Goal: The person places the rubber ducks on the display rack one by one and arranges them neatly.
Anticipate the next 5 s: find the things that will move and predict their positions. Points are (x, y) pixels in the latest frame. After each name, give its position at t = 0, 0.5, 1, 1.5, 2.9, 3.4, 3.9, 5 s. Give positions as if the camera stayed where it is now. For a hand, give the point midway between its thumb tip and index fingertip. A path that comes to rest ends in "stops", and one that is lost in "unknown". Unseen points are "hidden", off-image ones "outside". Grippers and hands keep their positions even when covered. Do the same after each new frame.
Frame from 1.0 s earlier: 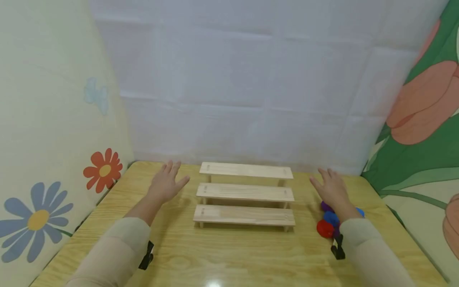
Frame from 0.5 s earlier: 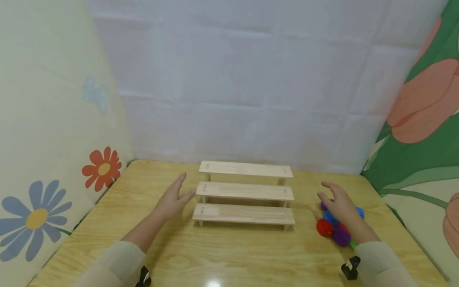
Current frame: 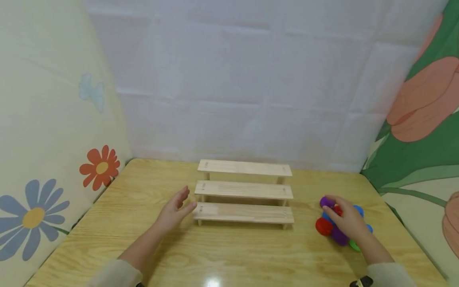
blue rubber duck: (369, 229) (369, 229) (369, 229) (369, 229) (369, 229) (369, 229) (367, 228) (368, 217)
left hand: (178, 192) (184, 203) stops
right hand: (308, 199) (309, 209) (308, 217) (308, 223) (350, 223) (347, 222) (349, 222) (350, 212)

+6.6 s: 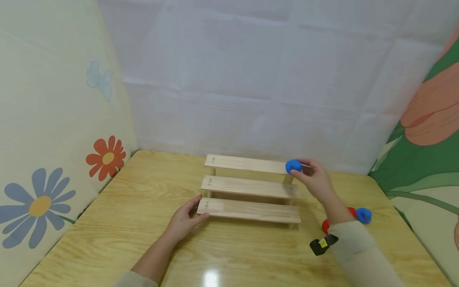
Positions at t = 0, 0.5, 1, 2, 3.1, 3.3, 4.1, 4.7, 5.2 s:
blue rubber duck: (293, 167) (266, 161) (247, 160) (227, 159) stops
right hand: (278, 165) (250, 158) (233, 156) (212, 156) (215, 155) (219, 156) (248, 159) (270, 169) (285, 178)

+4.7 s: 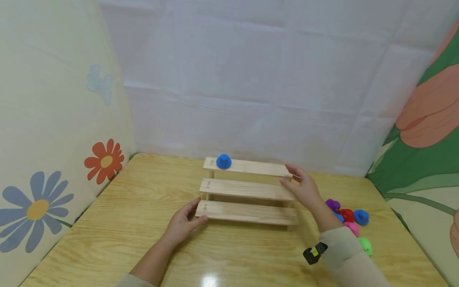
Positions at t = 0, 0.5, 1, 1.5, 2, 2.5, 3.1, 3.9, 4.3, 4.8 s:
right hand: (268, 171) (283, 180) (304, 189) (321, 199) (336, 210) (344, 218) (348, 227) (342, 235) (341, 237) (345, 234)

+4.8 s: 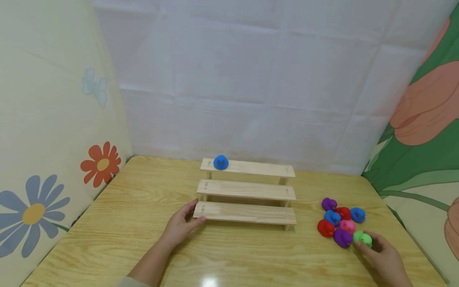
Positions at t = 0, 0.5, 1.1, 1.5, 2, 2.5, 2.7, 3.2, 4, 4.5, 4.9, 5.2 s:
green rubber duck: (363, 238) (363, 231) (353, 221) (342, 212) (326, 201) (306, 189) (301, 185) (292, 178) (272, 167) (259, 166) (255, 166) (255, 165)
right hand: (342, 232) (345, 225) (335, 216) (325, 207) (309, 194) (290, 184) (285, 180) (276, 174) (257, 164) (243, 162) (239, 162) (238, 162)

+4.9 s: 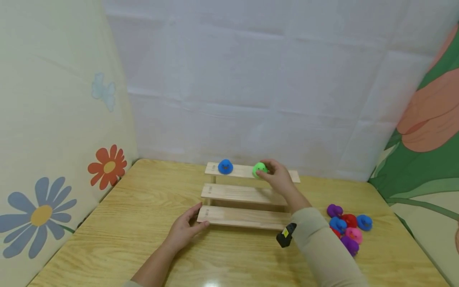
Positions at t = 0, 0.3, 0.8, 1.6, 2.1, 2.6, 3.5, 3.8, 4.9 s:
right hand: (243, 166) (242, 166) (241, 166) (241, 167) (250, 168) (265, 171) (305, 183) (316, 189) (340, 216)

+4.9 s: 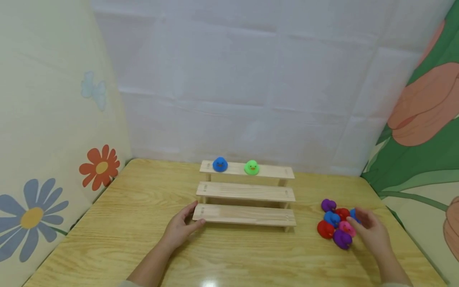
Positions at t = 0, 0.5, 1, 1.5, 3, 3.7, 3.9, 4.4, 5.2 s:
pink rubber duck: (347, 229) (347, 229) (347, 227) (348, 226) (333, 201) (311, 184) (306, 180) (293, 172) (280, 169)
right hand: (334, 211) (333, 216) (330, 219) (328, 221) (318, 195) (296, 178) (291, 174) (278, 167) (265, 163)

